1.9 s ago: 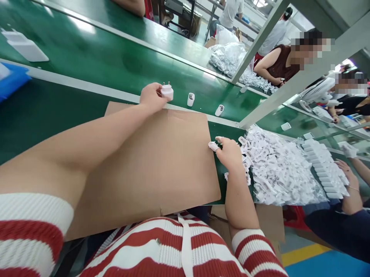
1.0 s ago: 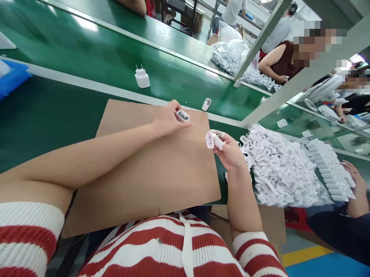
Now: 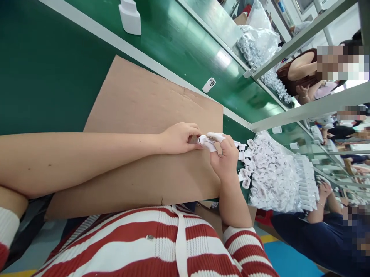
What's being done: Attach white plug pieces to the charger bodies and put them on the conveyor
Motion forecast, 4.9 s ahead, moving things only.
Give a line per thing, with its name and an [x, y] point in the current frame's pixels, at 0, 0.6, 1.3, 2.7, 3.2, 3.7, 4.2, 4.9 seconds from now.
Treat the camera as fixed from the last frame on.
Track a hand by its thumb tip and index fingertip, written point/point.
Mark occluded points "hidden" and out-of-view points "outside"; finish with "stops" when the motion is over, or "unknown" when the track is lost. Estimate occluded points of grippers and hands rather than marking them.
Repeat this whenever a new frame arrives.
white charger body: [198, 141] [198, 142] [213, 146] [134, 18] stops
white two-pin plug piece: [204, 140] [201, 142] [227, 150] [132, 0] stops
white charger body: [209, 85] [209, 85] [209, 85] [198, 97] [209, 139] [199, 138] [196, 137] [208, 138]
white two-pin plug piece: hidden hidden hidden [249, 148] [229, 148] [205, 138] [201, 137] [214, 137]
left hand: [204, 147]/[200, 144] [204, 147]/[200, 144] [208, 146]/[208, 134] [195, 99]/[195, 87] [205, 143]/[203, 137] [204, 143]/[202, 138] [205, 143]/[201, 140] [207, 141]/[206, 135]
right hand: [210, 141]/[207, 134] [211, 144]/[206, 140] [211, 143]/[205, 136] [227, 141]/[231, 129] [218, 144]/[218, 138] [207, 138]/[206, 132] [206, 137]/[204, 131] [213, 136]/[215, 124]

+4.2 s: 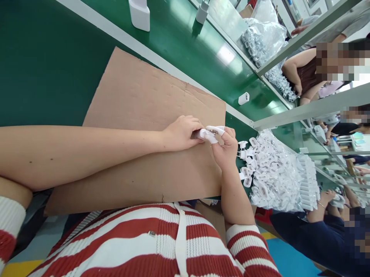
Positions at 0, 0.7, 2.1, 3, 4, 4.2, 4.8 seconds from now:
white charger body: [199, 135] [213, 136] outside stops
white two-pin plug piece: [204, 134] [218, 134] outside stops
white charger body: [243, 99] [243, 99] [227, 118] [206, 134] [216, 139] [227, 142] [209, 59]
white two-pin plug piece: hidden hidden [264, 144] [213, 132] [221, 136] [232, 139] [212, 49]
left hand: [206, 140]/[203, 138] [209, 139]/[208, 132] [219, 127]/[212, 114] [208, 141]/[204, 139] [208, 140]/[201, 139] [209, 140]/[203, 135] [204, 64]/[187, 52]
right hand: [208, 134]/[206, 129] [215, 134]/[218, 122] [229, 137]/[234, 129] [214, 135]/[210, 128] [213, 137]/[205, 128] [214, 135]/[209, 123] [238, 148]/[238, 143]

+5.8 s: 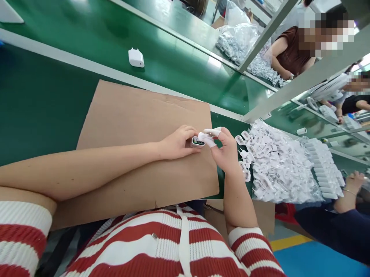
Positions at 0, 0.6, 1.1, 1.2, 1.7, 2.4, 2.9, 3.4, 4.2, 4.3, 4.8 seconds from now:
white charger body: [198, 142] [188, 140] [186, 139] [186, 139] [185, 139] [200, 148] [178, 158] [196, 93] [178, 48] stops
white two-pin plug piece: hidden [169, 130] [170, 129] [172, 129] [174, 133] [213, 152] [173, 167] [205, 88] [182, 30] stops
white charger body: hidden hidden [235, 100] [235, 100] [235, 100] [235, 100] [235, 100] [235, 100] [235, 100] [227, 84] [225, 133]
white two-pin plug piece: hidden hidden hidden hidden hidden hidden hidden hidden [240, 139] [238, 139] [232, 137]
left hand: [201, 151]/[201, 141] [200, 148]/[196, 147] [199, 147]/[197, 146] [199, 147]/[197, 146] [200, 146]/[194, 147] [198, 147]/[201, 142] [197, 149]/[200, 142] [192, 106]/[192, 100] [214, 100]/[204, 82] [215, 97]/[206, 85] [198, 134]/[202, 122]
right hand: [207, 138]/[204, 132] [203, 141]/[197, 138] [203, 140]/[198, 137] [203, 140]/[198, 138] [204, 144]/[200, 144] [216, 165]/[227, 152] [235, 159]/[237, 154] [235, 154]/[234, 149] [238, 144]/[246, 134] [238, 145]/[244, 134] [230, 143]/[232, 135]

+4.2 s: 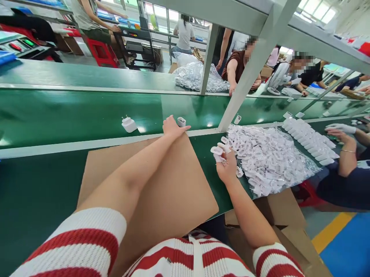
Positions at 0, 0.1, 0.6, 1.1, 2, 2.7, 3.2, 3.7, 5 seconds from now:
white charger body: [182, 122] [178, 121] [172, 165] [148, 181] [153, 178] [152, 178] [154, 178] [156, 177] [150, 144]
white two-pin plug piece: [215, 151] [212, 152] [205, 153] [167, 172] [170, 168] [164, 172] [165, 172] [161, 173] [151, 138]
left hand: [185, 126]/[172, 117] [185, 124]/[175, 118] [179, 162]/[180, 150] [176, 178]/[175, 172] [175, 178]/[176, 165] [174, 176]/[174, 173] [175, 176]/[173, 174] [175, 176]/[173, 174] [158, 146]/[156, 140]
right hand: [216, 155]/[217, 145] [215, 156]/[215, 146] [206, 159]/[205, 151] [175, 165]/[172, 164] [179, 164]/[178, 160] [174, 169]/[171, 166] [175, 167]/[172, 166] [173, 167]/[171, 164] [219, 147]/[217, 143]

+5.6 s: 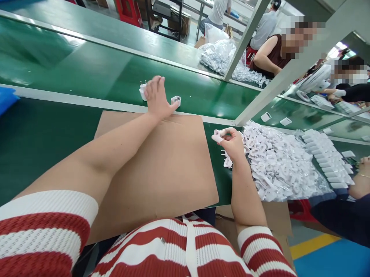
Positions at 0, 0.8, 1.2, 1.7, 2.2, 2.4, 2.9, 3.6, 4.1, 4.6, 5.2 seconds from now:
white charger body: [176, 102] [178, 153] [170, 154] [167, 154] [168, 153] [167, 154] [158, 158] [173, 150] [142, 95] [63, 92] [63, 92]
white two-pin plug piece: [217, 136] [182, 151] [179, 152] [178, 152] [178, 151] [178, 152] [177, 153] [178, 146] [138, 89] [117, 87] [117, 87]
white charger body: hidden hidden hidden hidden [212, 110] [212, 110] [212, 110] [212, 110] [212, 110] [212, 110] [197, 112]
white two-pin plug piece: hidden hidden hidden hidden hidden hidden hidden [212, 160] [214, 142] [206, 137] [215, 147]
left hand: [179, 99]/[164, 86] [196, 155]/[193, 151] [195, 156]/[191, 154] [195, 156]/[191, 154] [195, 156]/[190, 155] [195, 156]/[190, 154] [194, 154]/[188, 155] [190, 146]/[191, 140] [154, 99]/[143, 96] [209, 110]/[199, 96] [195, 114]/[194, 113]
right hand: [215, 136]/[223, 135] [195, 149]/[192, 144] [192, 149]/[189, 147] [191, 149]/[189, 147] [193, 149]/[189, 148] [193, 149]/[191, 148] [194, 147]/[191, 146] [222, 153]/[218, 143] [210, 135]/[214, 134] [209, 134]/[211, 133] [208, 137]/[210, 135]

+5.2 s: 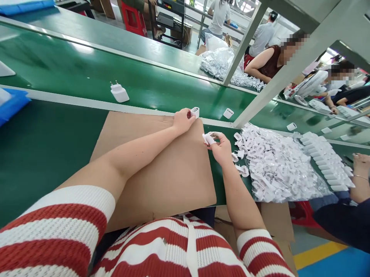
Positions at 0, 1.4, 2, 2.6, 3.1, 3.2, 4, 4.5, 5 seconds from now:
white charger body: [195, 112] [174, 147] [176, 117] [156, 101] stops
white two-pin plug piece: [207, 138] [169, 145] [175, 113] [154, 95] stops
white charger body: [228, 113] [228, 113] [228, 113] [228, 113] [194, 145] [191, 148] [186, 148] stops
white two-pin plug piece: hidden hidden [222, 156] [214, 140] [207, 137] [205, 138] [195, 143] [195, 148] [194, 147]
left hand: [194, 116]/[193, 115] [194, 150]/[192, 151] [179, 119]/[175, 114] [192, 110]/[189, 94] [198, 148]/[199, 140] [198, 155]/[197, 146] [198, 154]/[192, 153] stops
right hand: [206, 137]/[208, 135] [201, 144]/[194, 146] [227, 157]/[224, 149] [213, 141]/[215, 136] [208, 139]/[210, 136] [205, 141]/[207, 137] [201, 146]/[198, 142] [203, 149]/[197, 148] [202, 148]/[198, 147]

